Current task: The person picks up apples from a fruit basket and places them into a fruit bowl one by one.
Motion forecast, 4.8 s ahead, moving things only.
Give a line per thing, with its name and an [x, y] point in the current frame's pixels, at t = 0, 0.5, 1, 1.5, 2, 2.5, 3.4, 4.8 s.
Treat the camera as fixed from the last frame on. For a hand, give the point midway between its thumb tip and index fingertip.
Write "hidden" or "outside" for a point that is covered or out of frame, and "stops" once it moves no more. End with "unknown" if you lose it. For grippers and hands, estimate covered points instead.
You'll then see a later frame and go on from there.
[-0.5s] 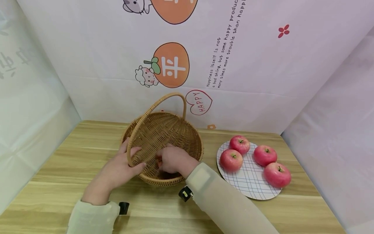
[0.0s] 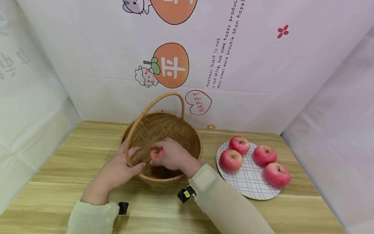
red apple: [159, 155] [159, 152] [161, 147] [168, 144] [172, 143] [176, 143] [215, 141] [267, 172]
right hand: [154, 155] [153, 149] [158, 139] [163, 138] [167, 139] [170, 140] [217, 130] [269, 161]

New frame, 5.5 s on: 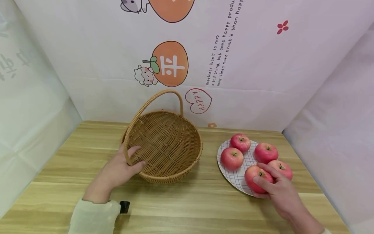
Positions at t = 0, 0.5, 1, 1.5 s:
right hand: [259, 169] [257, 170] [253, 172] [253, 173]

